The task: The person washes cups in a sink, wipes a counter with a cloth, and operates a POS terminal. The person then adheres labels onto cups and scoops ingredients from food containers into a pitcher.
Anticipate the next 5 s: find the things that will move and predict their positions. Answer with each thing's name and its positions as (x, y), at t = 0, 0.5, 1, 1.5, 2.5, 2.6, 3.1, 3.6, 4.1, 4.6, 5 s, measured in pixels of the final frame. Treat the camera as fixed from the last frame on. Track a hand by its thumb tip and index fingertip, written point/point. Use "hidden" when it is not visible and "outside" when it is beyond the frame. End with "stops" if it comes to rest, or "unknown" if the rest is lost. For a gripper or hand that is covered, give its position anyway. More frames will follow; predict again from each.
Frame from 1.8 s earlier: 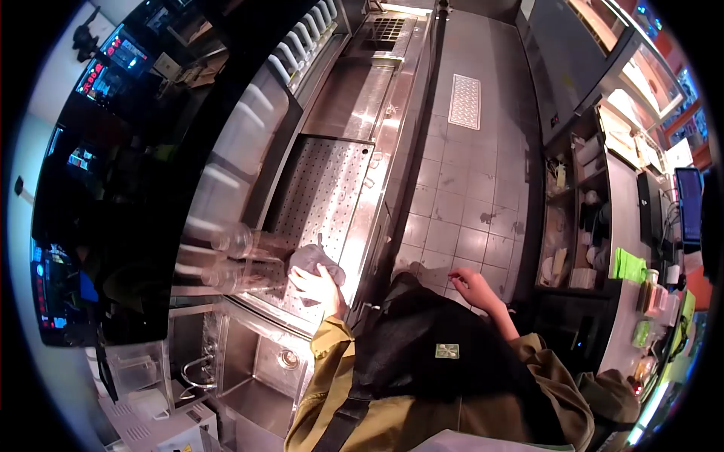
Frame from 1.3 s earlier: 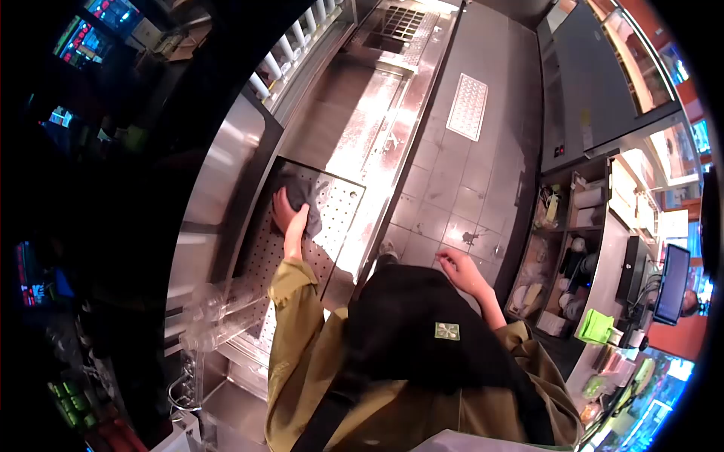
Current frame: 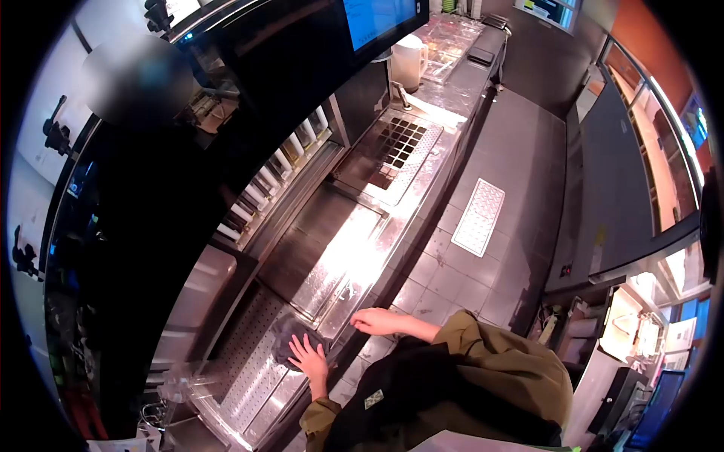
dark grey cloth: (296, 342) (288, 350) (270, 358) (213, 416) (229, 414) (229, 414) (229, 414) hidden hidden hidden hidden
left hand: (320, 346)/(304, 335) (291, 404)/(275, 398) outside outside (168, 379)/(155, 376) (174, 366)/(161, 363) (197, 370)/(188, 363) (363, 398)/(363, 390) (522, 363)/(521, 357) (592, 381)/(604, 377) (601, 384)/(612, 381)
right hand: (358, 327)/(355, 325) (284, 366)/(274, 339) (275, 372)/(263, 359) (215, 421)/(212, 415) (216, 389)/(219, 392) (206, 380)/(206, 376) (233, 389)/(235, 387) (436, 444)/(440, 441) (493, 438)/(488, 437) unknown

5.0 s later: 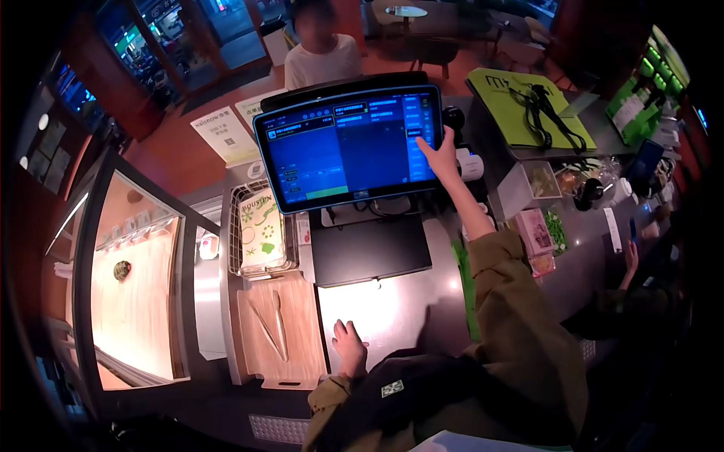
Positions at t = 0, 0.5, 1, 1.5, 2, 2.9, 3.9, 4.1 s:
right hand: (416, 140)/(441, 126) (383, 176)/(376, 153) (331, 130)/(320, 114) (354, 144)/(343, 126) (374, 153)/(368, 132) (372, 183)/(362, 158) (332, 208)/(320, 188) (335, 202)/(322, 183)

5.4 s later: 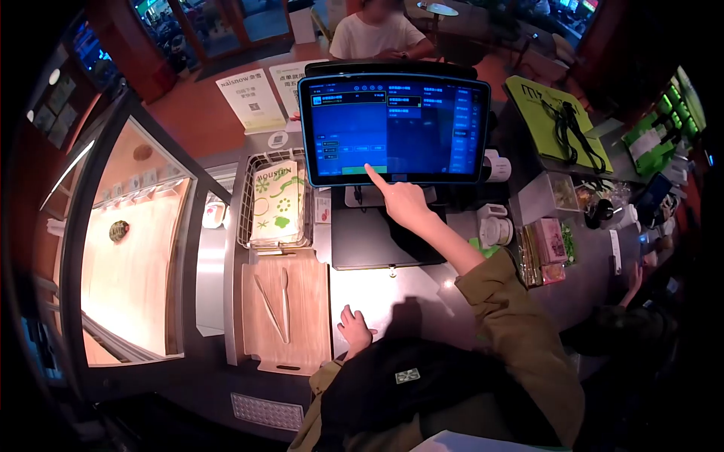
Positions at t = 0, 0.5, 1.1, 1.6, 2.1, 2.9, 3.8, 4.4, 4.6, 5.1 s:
right hand: (394, 198)/(370, 163) (400, 202)/(377, 169) (400, 202)/(377, 168) (390, 200)/(367, 170) (390, 195)/(371, 165) (407, 186)/(395, 152) (415, 176)/(414, 144) (484, 117)/(503, 117) (474, 119)/(497, 111) (477, 120)/(499, 113)

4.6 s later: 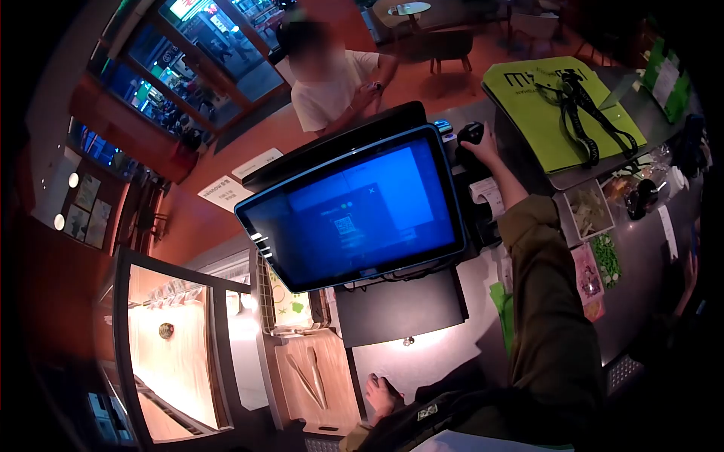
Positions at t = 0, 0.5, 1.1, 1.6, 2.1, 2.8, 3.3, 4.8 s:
black barcode scanner: (471, 133) (474, 135) (468, 127) (457, 117) (481, 134) (477, 129) (477, 136) (477, 136)
right hand: (461, 143)/(486, 119) (465, 143)/(490, 123) (459, 139)/(482, 114) (448, 128)/(464, 101) (470, 137)/(499, 124) (467, 134)/(491, 122) (456, 371)/(465, 371) (467, 377)/(475, 356)

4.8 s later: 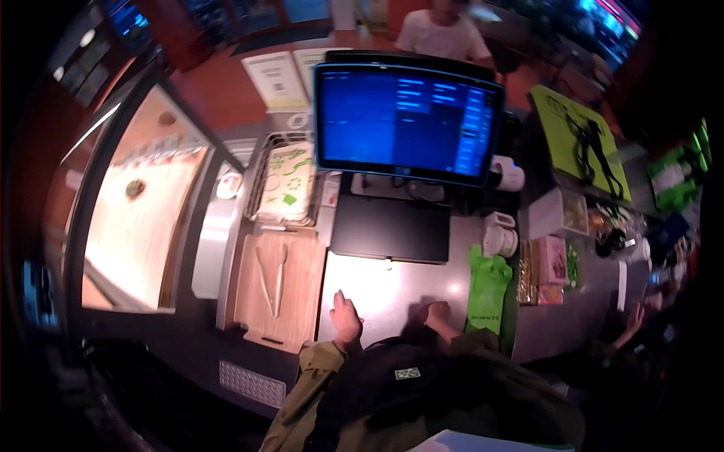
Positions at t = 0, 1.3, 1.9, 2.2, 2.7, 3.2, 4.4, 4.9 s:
left hand: (362, 315)/(350, 304) outside (162, 411)/(173, 414) (147, 393)/(153, 393) (121, 377)/(125, 377) (141, 367)/(145, 367) (77, 334)/(76, 336) (78, 335)/(78, 336)
right hand: (425, 325)/(437, 307) outside (139, 364)/(139, 364) (120, 376)/(123, 377) (115, 325)/(117, 325) (91, 362)/(93, 364) (79, 332)/(81, 333) (79, 333)/(81, 334)

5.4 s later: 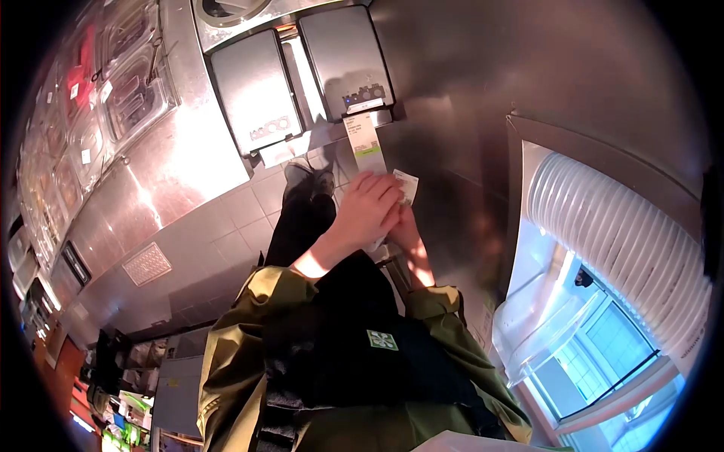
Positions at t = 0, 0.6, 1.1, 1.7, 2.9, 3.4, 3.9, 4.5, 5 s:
white and green sticker label: (405, 186) (403, 191) (403, 145) (395, 157) hidden hidden hidden hidden hidden
white and green sticker label: (362, 137) (362, 137) (362, 134) hidden outside hidden hidden hidden hidden
left hand: (391, 207)/(394, 196) (363, 161)/(345, 145) (363, 159)/(361, 150) (349, 105)/(347, 97) unknown
right hand: (380, 208)/(379, 187) (388, 203)/(394, 172) (375, 160)/(390, 125) (385, 165)/(393, 133) outside unknown

